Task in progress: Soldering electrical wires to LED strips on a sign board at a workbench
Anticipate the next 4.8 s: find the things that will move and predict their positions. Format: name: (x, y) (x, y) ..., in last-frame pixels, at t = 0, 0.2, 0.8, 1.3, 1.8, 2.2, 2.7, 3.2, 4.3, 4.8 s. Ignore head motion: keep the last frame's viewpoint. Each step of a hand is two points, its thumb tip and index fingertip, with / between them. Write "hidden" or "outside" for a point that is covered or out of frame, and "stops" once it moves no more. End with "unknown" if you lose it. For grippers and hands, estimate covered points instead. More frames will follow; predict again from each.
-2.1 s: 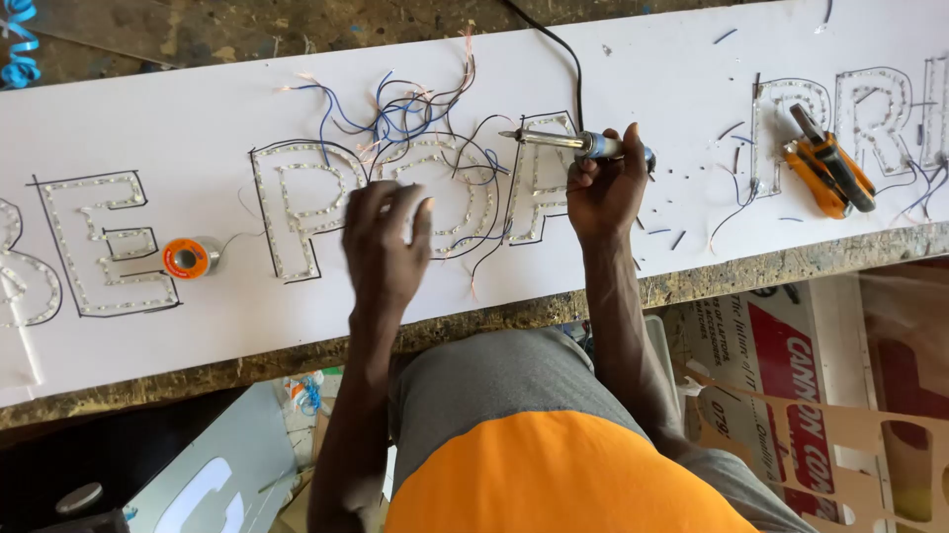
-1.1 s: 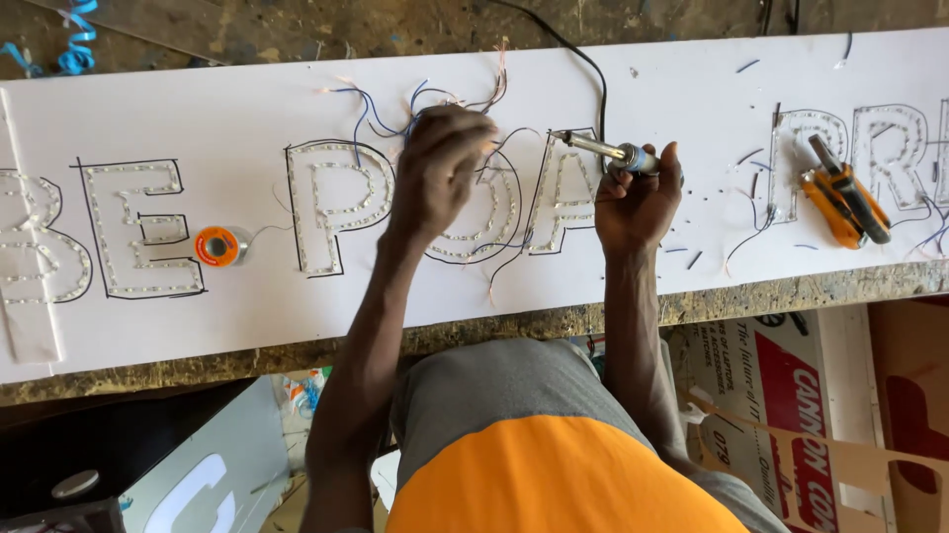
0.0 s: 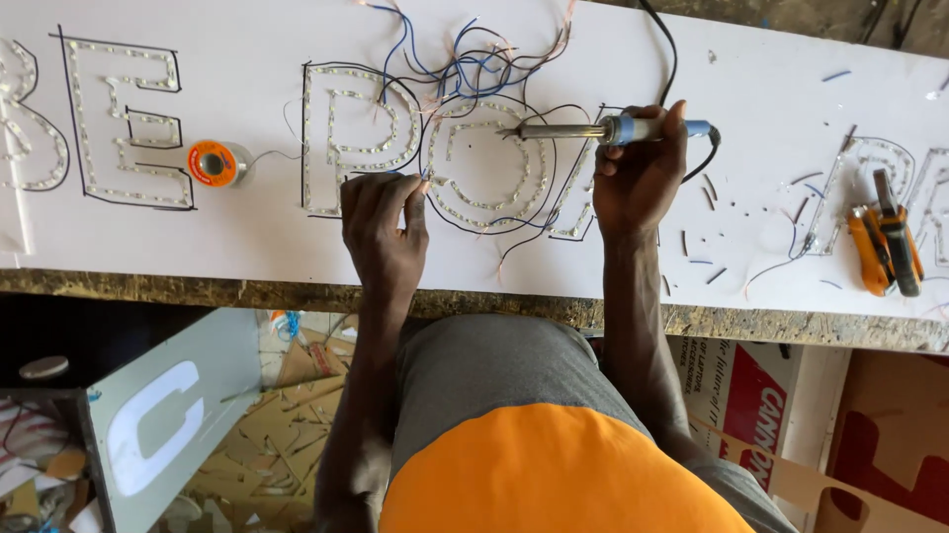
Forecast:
blue and grey soldering iron: (608, 130) (568, 122) (543, 112) (541, 112) (541, 112) (541, 113) (543, 109) (552, 107) (559, 106) (564, 116)
right hand: (683, 109)/(646, 111) (632, 85)/(594, 102) (580, 74)/(561, 98) (579, 73)/(557, 99) (576, 74)/(559, 98) (579, 73)/(558, 94) (585, 68)/(564, 89) (599, 61)/(573, 85) (616, 58)/(582, 81) (629, 72)/(597, 85)

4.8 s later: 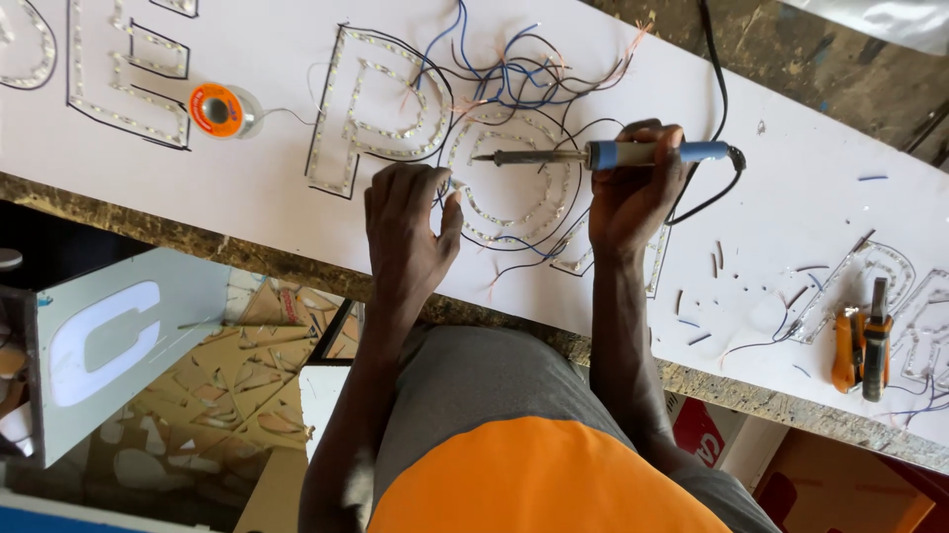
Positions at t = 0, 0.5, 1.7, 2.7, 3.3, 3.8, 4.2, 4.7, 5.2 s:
blue and grey soldering iron: (601, 155) (575, 193) (537, 152) (485, 156) (492, 155) (483, 159) (477, 157) (422, 169) (409, 169)
left hand: (453, 197)/(450, 177) (324, 129)/(284, 89) (288, 201)/(289, 194) (293, 187)/(296, 184) (297, 188)/(301, 181) (307, 184)/(306, 175) (297, 210)/(299, 205) (276, 194)/(281, 190) (287, 184)/(288, 190)
right hand: (680, 132)/(642, 133) (648, 176)/(609, 180) (610, 149)/(585, 147) (550, 143)/(526, 142) (560, 142)/(534, 142) (544, 143)/(519, 146) (537, 141)/(515, 145) (465, 153)/(452, 151) (446, 158)/(440, 154)

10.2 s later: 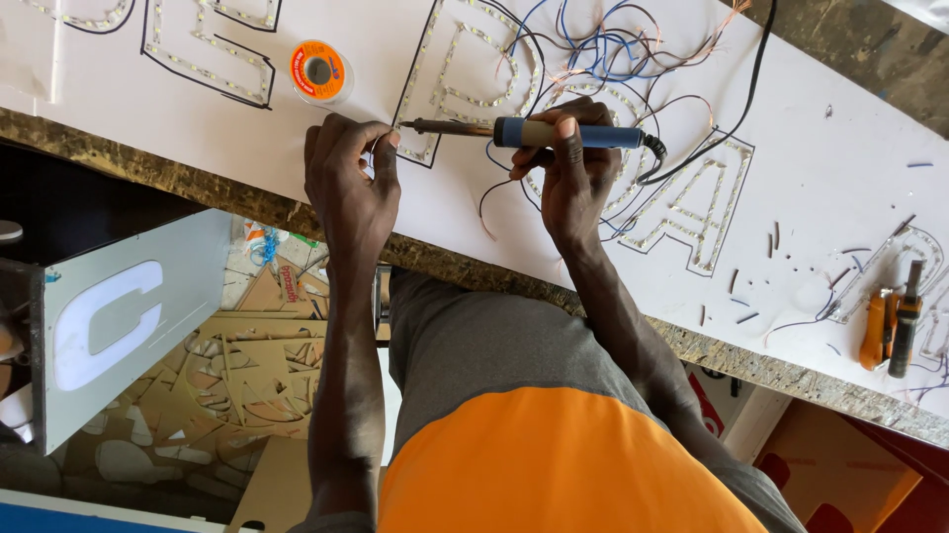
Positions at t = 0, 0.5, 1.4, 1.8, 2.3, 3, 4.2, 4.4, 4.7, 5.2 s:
blue and grey soldering iron: (517, 132) (517, 131) (564, 127) (654, 137) (714, 160) (738, 155) (753, 165) (709, 148) (653, 126) (574, 117)
short blue wire: hidden hidden hidden hidden hidden (683, 54) (567, 121) (450, 153) (403, 141) (323, 122)
left hand: (389, 138)/(390, 140) (389, 136)/(389, 138) (374, 149)/(386, 142) (354, 163)/(367, 151) (551, 115)/(568, 109) (660, 62)/(654, 70) (559, 13)/(578, 3) (444, 89)/(446, 71) (357, 142)/(349, 134) (383, 138)/(388, 137)
right hand: (569, 121)/(551, 123) (567, 120)/(548, 123) (634, 116)/(607, 116) (729, 150)/(697, 141) (774, 192)/(748, 172) (782, 191)/(764, 175) (802, 205)/(779, 190) (775, 182)/(750, 163) (735, 145)/(703, 127) (653, 113)/(621, 107)

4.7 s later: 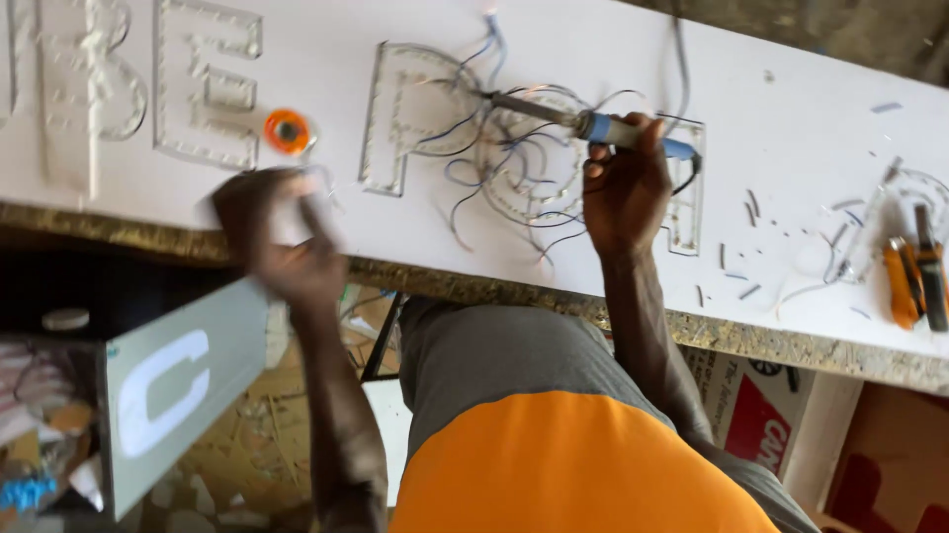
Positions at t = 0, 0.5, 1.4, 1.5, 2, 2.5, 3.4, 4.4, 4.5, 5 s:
blue and grey soldering iron: (587, 126) (509, 131) (459, 142) (459, 142) (459, 142) (458, 140) (476, 141) (618, 130) (624, 130) (651, 129)
short blue wire: (354, 177) (294, 175) (295, 166) (295, 166) (295, 167) (292, 167) (295, 167) (325, 184) stops
left hand: (301, 179)/(295, 174) (346, 179)/(349, 177) (352, 181)/(355, 178) (353, 183)/(355, 178) (352, 180)/(357, 179) (353, 184)/(356, 180) (354, 187)/(355, 183) (424, 153)/(421, 129) (441, 143)/(438, 118) (502, 115)/(513, 103)
right hand: (664, 128)/(632, 118) (573, 113)/(549, 115) (495, 120)/(486, 128) (493, 119)/(485, 129) (496, 119)/(485, 130) (494, 119)/(483, 128) (523, 117)/(502, 129) (681, 133)/(659, 129) (687, 134)/(665, 132) (710, 140)/(689, 134)

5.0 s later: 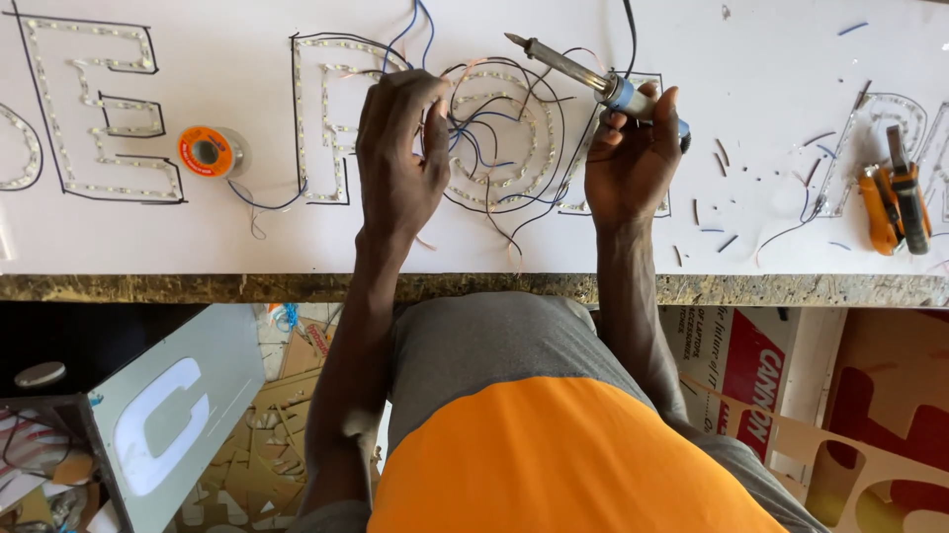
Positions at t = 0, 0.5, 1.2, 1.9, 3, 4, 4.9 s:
blue and grey soldering iron: (608, 89) (639, 86) (615, 70) (376, 123) (383, 128) (447, 102) (565, 107)
short black wire: hidden (566, 97) (250, 91) (292, 189) (292, 189) (298, 184) (277, 207)
left hand: (439, 104)/(447, 90) (547, 118)/(562, 102) (260, 95)/(253, 93) (290, 197)/(294, 198) (289, 198)/(293, 199) (291, 201)/(291, 202) (294, 194)/(284, 176)
right hand: (671, 93)/(648, 90) (696, 106)/(672, 98) (690, 77)/(658, 68) (393, 96)/(392, 105) (405, 94)/(406, 110) (495, 66)/(475, 84) (645, 87)/(606, 89)

